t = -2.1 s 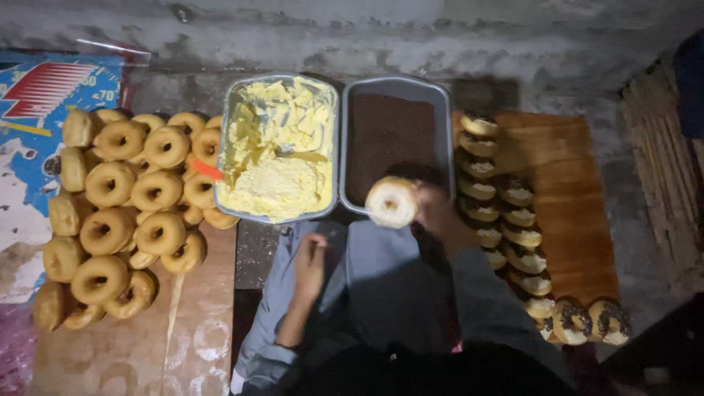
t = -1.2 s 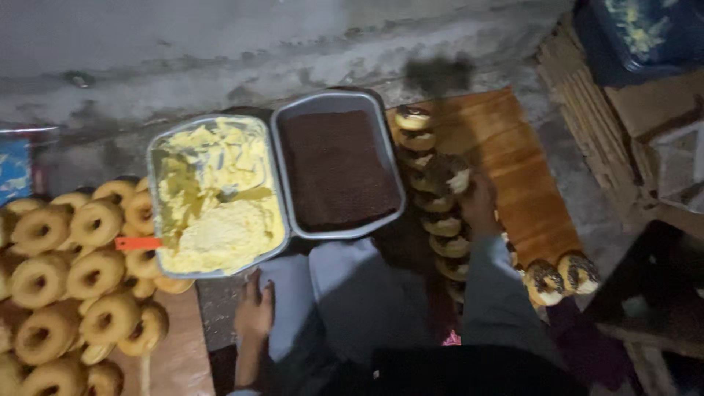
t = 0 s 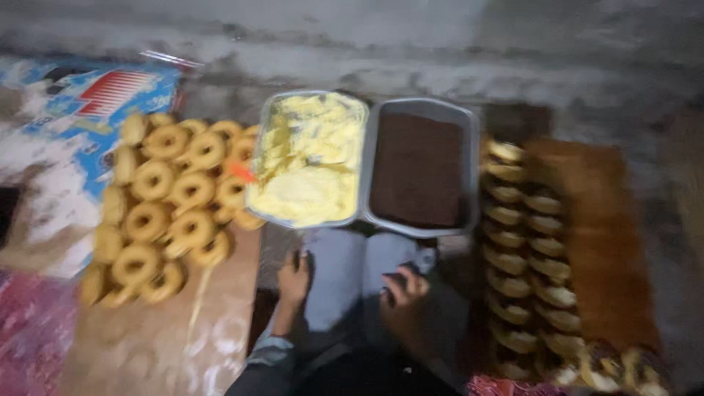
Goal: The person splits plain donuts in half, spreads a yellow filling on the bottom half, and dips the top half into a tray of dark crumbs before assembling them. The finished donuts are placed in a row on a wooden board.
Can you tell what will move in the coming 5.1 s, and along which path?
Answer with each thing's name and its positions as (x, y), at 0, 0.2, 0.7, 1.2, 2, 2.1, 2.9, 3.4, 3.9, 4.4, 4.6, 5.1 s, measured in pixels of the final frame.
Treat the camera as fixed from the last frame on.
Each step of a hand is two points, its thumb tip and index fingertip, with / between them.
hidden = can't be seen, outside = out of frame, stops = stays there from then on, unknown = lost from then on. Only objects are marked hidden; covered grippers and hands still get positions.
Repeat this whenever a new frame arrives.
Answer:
ring donut: (136, 265) (136, 265) (136, 265) (144, 252) (362, 241) (332, 245) (267, 241) (273, 246) (345, 249) (364, 270) (352, 274) (344, 261)
ring donut: (191, 230) (191, 230) (192, 224) (229, 239) (300, 268) (294, 274) (273, 259) (272, 258) (317, 263) (338, 271) (329, 270) (330, 266)
left hand: (304, 253)/(297, 245) (245, 270)/(247, 268) (195, 223)/(174, 237) (147, 255)/(108, 282) (306, 265)/(293, 267) (289, 265)/(283, 264) (252, 249)/(273, 233) (254, 244)/(277, 228) (293, 248)/(319, 238) (344, 275)/(339, 255) (320, 269)/(329, 241) (309, 255)/(335, 238)
right hand: (384, 293)/(385, 279) (385, 285)/(385, 270) (382, 282)/(381, 272) (380, 280)/(381, 270) (374, 256)/(375, 232) (342, 267)/(344, 240) (290, 255)/(274, 236) (295, 258)/(280, 240) (348, 266)/(349, 242) (385, 270)/(382, 250) (355, 290)/(363, 255) (347, 271)/(350, 245)

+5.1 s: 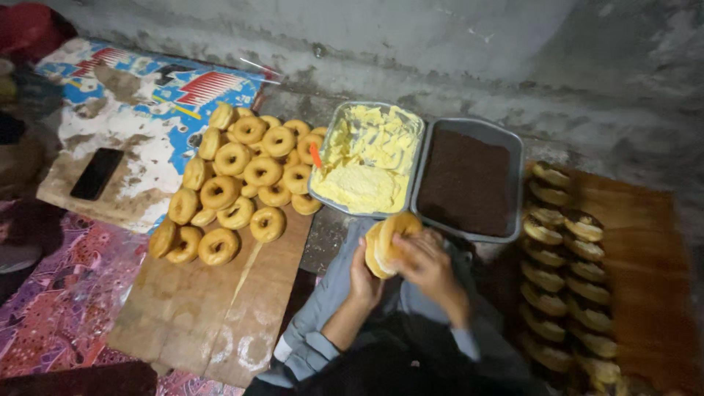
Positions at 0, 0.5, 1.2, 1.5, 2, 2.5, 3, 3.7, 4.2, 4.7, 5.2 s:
ring donut: (398, 239) (424, 223) (474, 212) (484, 222) (471, 213) (554, 231) (597, 208) (588, 212) stops
ring donut: (377, 251) (365, 220) (403, 270) (400, 267) (400, 266) (399, 267) (392, 273) (398, 271) (473, 182) (465, 193) (599, 216)
left hand: (358, 240)/(382, 230) (341, 213)/(362, 204) (383, 252)/(407, 254) (380, 249)/(402, 251) (380, 249)/(403, 252) (378, 251)/(399, 253) (370, 254)/(389, 254) (386, 243)/(403, 249) (387, 232)/(411, 239) stops
right hand: (395, 255)/(401, 231) (426, 246)/(420, 225) (488, 206)/(476, 194) (512, 221)/(499, 212) (452, 216)/(457, 216) (585, 218)/(574, 212) (626, 197)/(638, 203) (450, 251)/(441, 238) (482, 177)/(484, 170) (470, 188)/(469, 180) (623, 224)/(619, 219)

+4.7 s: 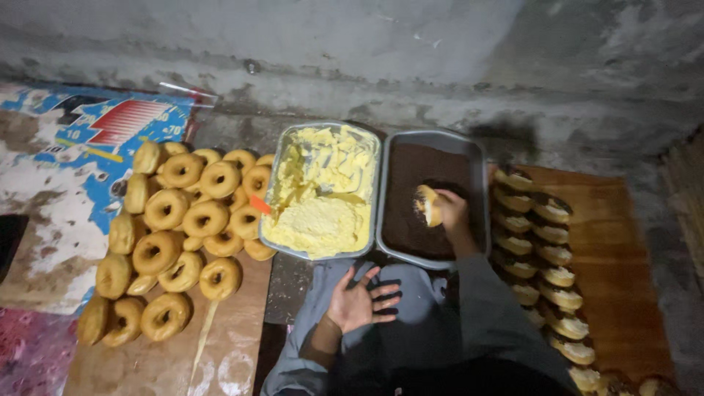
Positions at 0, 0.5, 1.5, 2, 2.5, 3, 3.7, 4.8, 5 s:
ring donut: (428, 206) (554, 216) (543, 183) stops
ring donut: (165, 316) (165, 316) (165, 316) (165, 316) (162, 299) (142, 304) (207, 311) stops
ring donut: (123, 321) (123, 321) (123, 321) (123, 321) (123, 321) (189, 320) (298, 317) (293, 270) (290, 267)
ring donut: (93, 319) (93, 319) (93, 319) (93, 319) (93, 319) (96, 300) (281, 295) (297, 238) (320, 221)
left hand: (351, 266)/(379, 269) (349, 271)/(375, 267) (346, 263)/(373, 261) (277, 289)/(289, 287) (154, 292)/(136, 303) (145, 298)/(99, 295) (298, 319)/(277, 294) (268, 271)/(286, 254) (267, 279)/(281, 259)
right hand: (432, 200)/(430, 192) (580, 220)/(576, 214) (550, 180)/(556, 175) (362, 325)/(370, 294) (369, 328)/(376, 300) (373, 324)/(376, 301) (343, 298)/(340, 276) (305, 259)/(298, 239) (310, 237)/(305, 219)

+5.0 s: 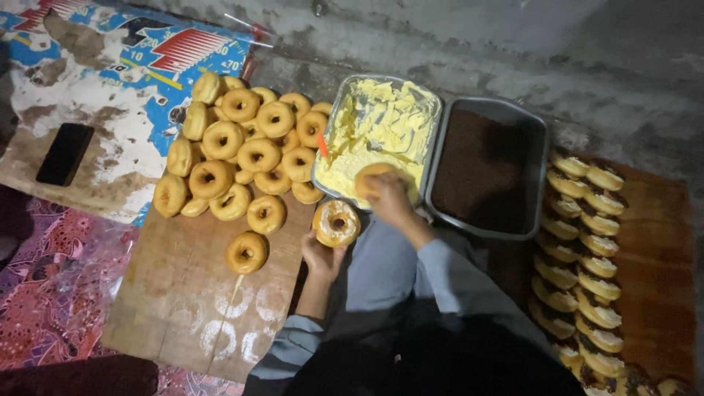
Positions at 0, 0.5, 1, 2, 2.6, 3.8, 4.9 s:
ring donut: (337, 223) (346, 230) (367, 230) (397, 240) (398, 253) (388, 253) (476, 228)
ring donut: (377, 181) (371, 202) (391, 241) (428, 246) (474, 193) outside (660, 393)
left hand: (313, 230)/(328, 214) (317, 228)/(340, 217) (350, 225)/(375, 217) (386, 228)/(411, 219) (379, 242)/(402, 235) (380, 242)/(402, 238) (408, 252)/(428, 257)
right hand: (362, 197)/(361, 178) (363, 219)/(365, 200) (401, 270)/(393, 244) (422, 269)/(427, 245) (475, 203)/(481, 180) outside (507, 231)/(505, 217)

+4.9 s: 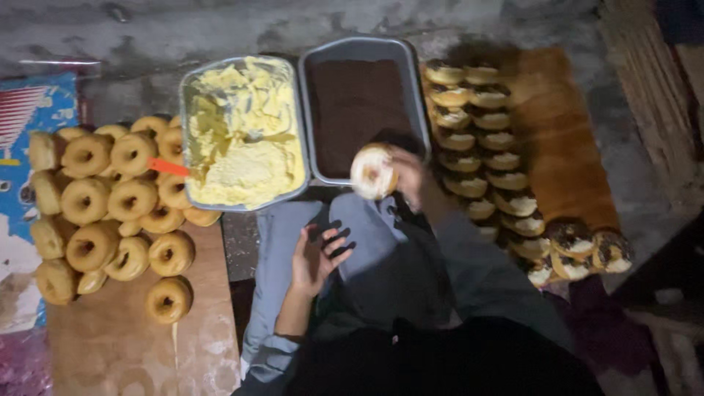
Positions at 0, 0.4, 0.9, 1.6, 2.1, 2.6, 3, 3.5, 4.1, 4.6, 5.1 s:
ring donut: (168, 299) (168, 299) (168, 299) (168, 299) (168, 299) (168, 299) (137, 268) (258, 247) (258, 278) (242, 177) (245, 162)
ring donut: (375, 172) (350, 135) (445, 185) (558, 207) (552, 211) stops
ring donut: (171, 253) (171, 253) (171, 253) (171, 253) (171, 253) (171, 253) (171, 253) (194, 266) (235, 289) (223, 267) (224, 237)
left hand: (303, 230)/(325, 225) (289, 231)/(306, 220) (288, 230)/(309, 219) (292, 232)/(314, 221) (287, 239)/(308, 228) (148, 335)/(150, 341) (130, 266)/(119, 289) (255, 252)/(238, 258) (224, 285)/(230, 271) (198, 271)/(214, 250) (204, 250)/(213, 228)
right hand: (391, 164)/(385, 152) (342, 147)/(335, 131) (471, 187)/(469, 179) (575, 205)/(580, 203) (590, 220)/(598, 209) (510, 208)/(520, 198) (447, 201)/(454, 189) (297, 254)/(294, 236) (265, 301)/(259, 274) (242, 200)/(232, 187) (246, 182)/(234, 170)

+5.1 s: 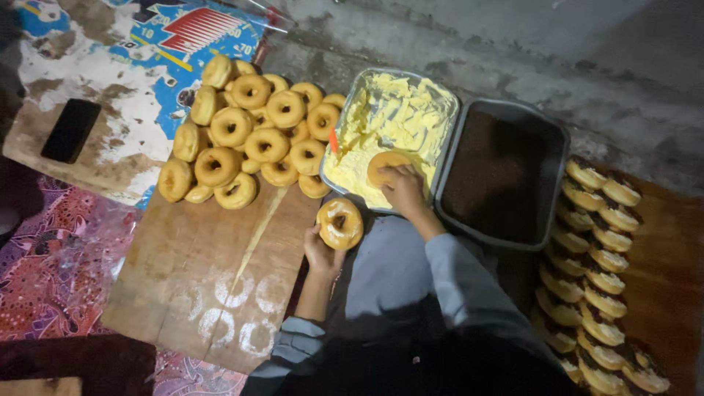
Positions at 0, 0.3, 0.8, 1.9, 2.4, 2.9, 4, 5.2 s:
ring donut: (391, 169) (346, 210) (381, 218) (442, 275) (475, 256) (425, 278) (511, 215) (702, 357)
ring donut: (340, 223) (338, 228) (350, 234) (391, 265) (392, 269) (387, 267) (413, 260) (447, 310)
left hand: (316, 224)/(332, 210) (318, 219)/(335, 206) (322, 226)/(349, 217) (361, 248)/(395, 243) (364, 250)/(394, 245) (378, 250)/(402, 244) (390, 243)/(412, 246) (439, 281)/(448, 276)
right hand: (381, 186)/(378, 171) (348, 231)/(347, 209) (373, 243)/(374, 219) (424, 287)/(431, 283) (444, 274)/(460, 248) (409, 296)/(412, 271) (513, 215)/(507, 207) (526, 309)/(519, 286)

